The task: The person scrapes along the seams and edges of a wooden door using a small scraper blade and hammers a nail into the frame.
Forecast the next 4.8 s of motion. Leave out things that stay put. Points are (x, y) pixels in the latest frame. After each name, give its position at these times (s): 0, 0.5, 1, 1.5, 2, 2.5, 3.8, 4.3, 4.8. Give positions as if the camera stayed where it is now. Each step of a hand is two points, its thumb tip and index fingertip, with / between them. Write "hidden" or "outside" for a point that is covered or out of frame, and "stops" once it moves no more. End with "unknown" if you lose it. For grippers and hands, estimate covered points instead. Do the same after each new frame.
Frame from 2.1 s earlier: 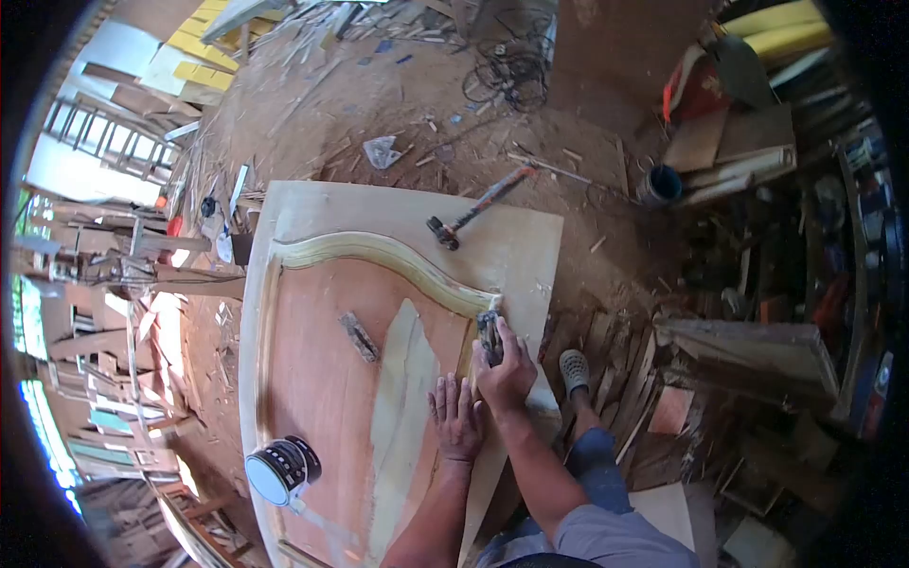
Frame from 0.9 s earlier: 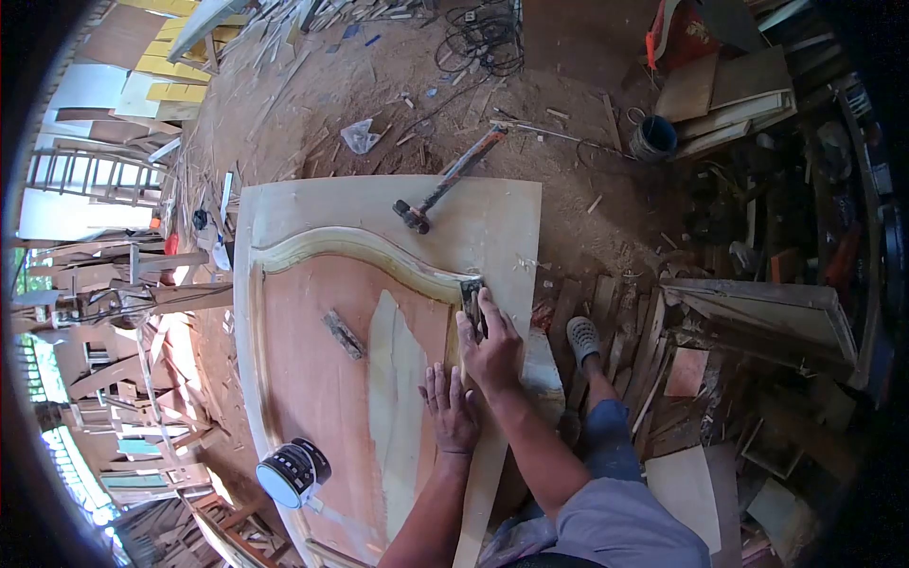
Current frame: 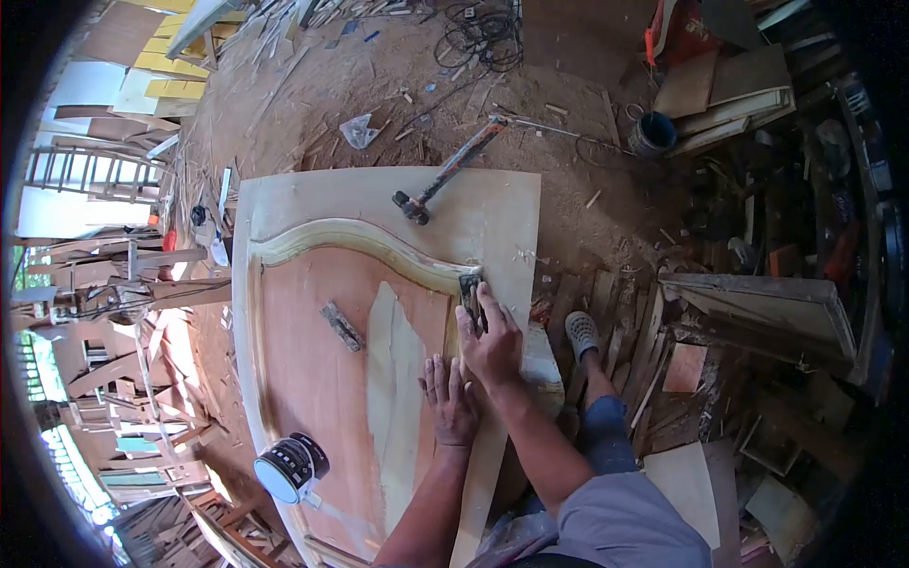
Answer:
flat dark metal scraper blade: (473, 301) (474, 301) (473, 298) (475, 294) (474, 294) (475, 298) (474, 298) (476, 286) (495, 299)
right hand: (462, 308)/(481, 286) (462, 312)/(482, 291) (462, 306)/(481, 284) (464, 307)/(483, 285) (463, 304)/(481, 283) (466, 307)/(482, 285) (466, 311)/(482, 291) (463, 293)/(483, 274) (475, 305)/(494, 304)

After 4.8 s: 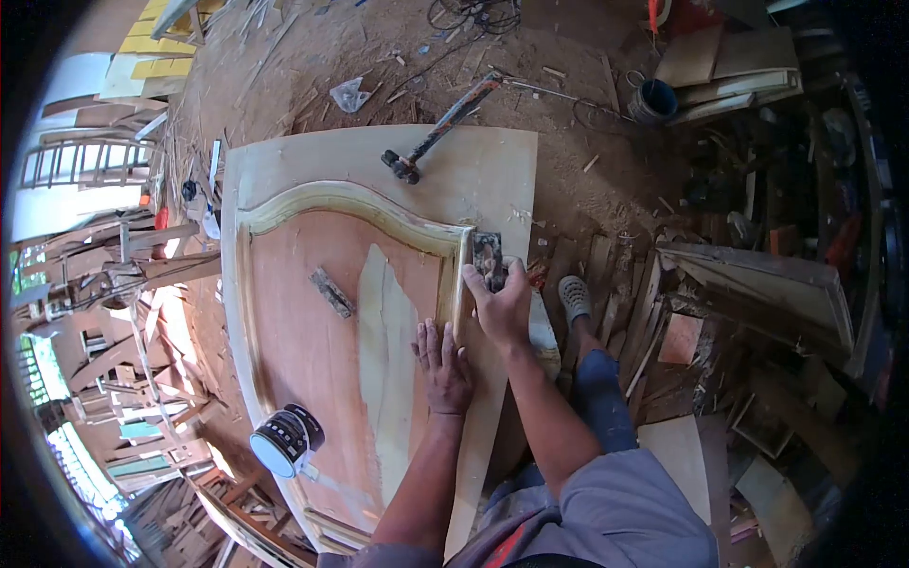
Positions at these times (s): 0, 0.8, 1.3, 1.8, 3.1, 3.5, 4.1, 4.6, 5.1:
flat dark metal scraper blade: (489, 261) (488, 267) (465, 286) (463, 273) (475, 262) (479, 269) (504, 244) (518, 244) (507, 240)
left hand: (461, 350)/(447, 324) (468, 288)/(460, 265) (451, 269)/(452, 271) (452, 266)/(453, 272) (446, 245)/(440, 237) (453, 195)/(451, 187) (474, 266)/(455, 238) (469, 277)/(454, 273) (466, 275)/(452, 254)
right hand: (468, 267)/(488, 266) (471, 281)/(504, 241) (451, 326)/(480, 272) (458, 318)/(464, 259) (475, 318)/(488, 294) (474, 320)/(485, 288) (528, 277)/(529, 256) (530, 269)/(544, 264) (521, 263)/(506, 233)

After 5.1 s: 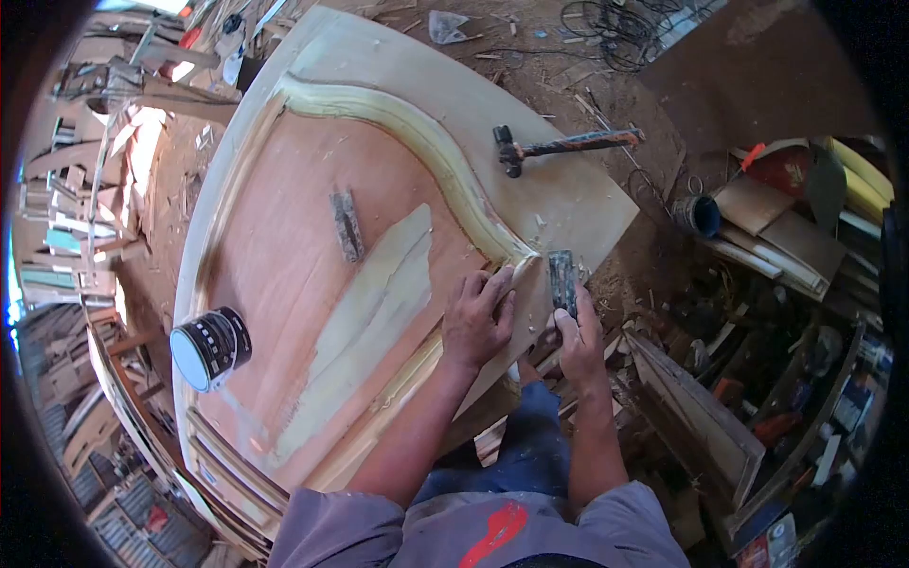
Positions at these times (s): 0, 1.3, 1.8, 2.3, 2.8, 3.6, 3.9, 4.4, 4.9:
flat dark metal scraper blade: (564, 287) (476, 314) (478, 311) (494, 292) (504, 280) (509, 276) (511, 274) (514, 279) (495, 297)
left hand: (509, 296)/(508, 270) (469, 334)/(475, 305) (474, 331)/(480, 297) (490, 314)/(496, 279) (490, 310)/(503, 276) (502, 305)/(507, 271) (505, 292)/(504, 267) (504, 307)/(510, 269) (504, 318)/(497, 285)
right hand: (565, 316)/(566, 280) (567, 193)/(591, 173) stops

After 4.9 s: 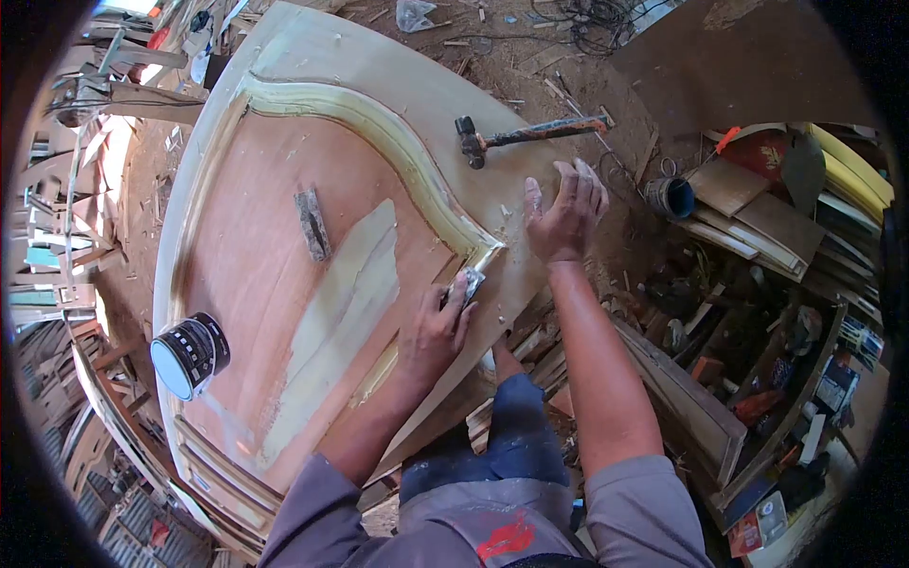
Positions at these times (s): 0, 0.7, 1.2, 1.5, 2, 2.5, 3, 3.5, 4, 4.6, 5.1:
flat dark metal scraper blade: (463, 290) (475, 274) (470, 282) (472, 280) (481, 272) (432, 255) (466, 327) (452, 195) (444, 207) (451, 198) (445, 212)
left hand: (473, 310)/(464, 277) (480, 296)/(473, 258) (484, 300)/(472, 262) (484, 296)/(474, 259) (492, 287)/(480, 256) (437, 255)/(441, 261) (458, 311)/(466, 320) (415, 330)/(372, 313) (414, 319)/(359, 299) stops
right hand: (532, 182)/(562, 162) (532, 183)/(562, 163) (534, 182)/(561, 161) (531, 183)/(562, 162) (531, 183)/(562, 162) (531, 182)/(560, 162) (524, 215)/(534, 179) (444, 187)/(459, 179) (420, 193)/(441, 179) (431, 191)/(457, 182) (426, 203)/(443, 188)

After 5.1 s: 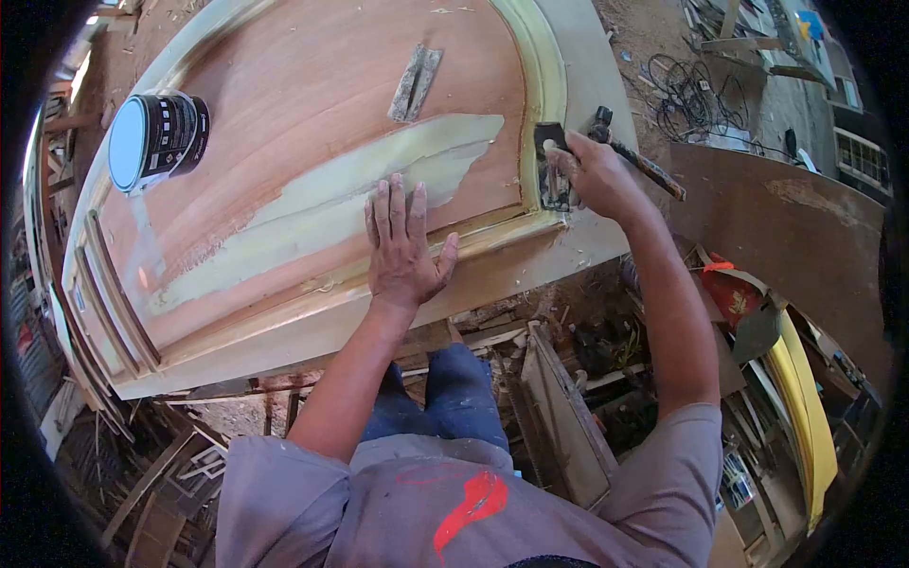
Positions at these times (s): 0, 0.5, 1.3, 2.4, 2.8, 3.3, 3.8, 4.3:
flat dark metal scraper blade: (552, 166) (555, 176) (582, 164) (640, 305) (612, 334) (625, 273) (580, 152) (567, 161)
left hand: (450, 236)/(417, 184) (451, 236)/(418, 184) (452, 235)/(422, 183) (490, 268)/(500, 222) (562, 278)/(588, 251) (511, 252)/(517, 198) (520, 252)/(512, 189) (517, 253)/(507, 187)
right hand: (547, 148)/(563, 147) (557, 163)/(568, 164) (587, 153)/(581, 161) (649, 318)/(649, 308) (619, 342)/(618, 334) (629, 281)/(636, 275) (568, 144)/(587, 108) (563, 149)/(567, 113)

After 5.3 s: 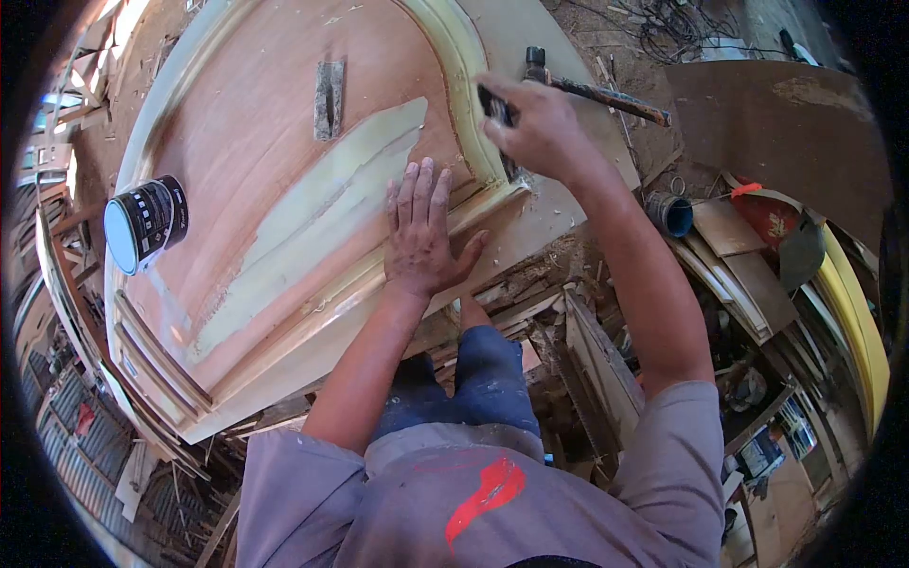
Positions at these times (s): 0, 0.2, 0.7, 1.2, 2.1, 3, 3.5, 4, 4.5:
flat dark metal scraper blade: (501, 128) (502, 128) (504, 126) (503, 122) (513, 132) (590, 162) (562, 321) (560, 328) (542, 330)
right hand: (485, 121)/(477, 77) (486, 120)/(478, 77) (492, 115)/(488, 69) (490, 116)/(492, 66) (497, 130)/(501, 79) (577, 149)/(589, 101) (560, 312)/(571, 283) (557, 319)/(567, 294) (536, 322)/(546, 296)

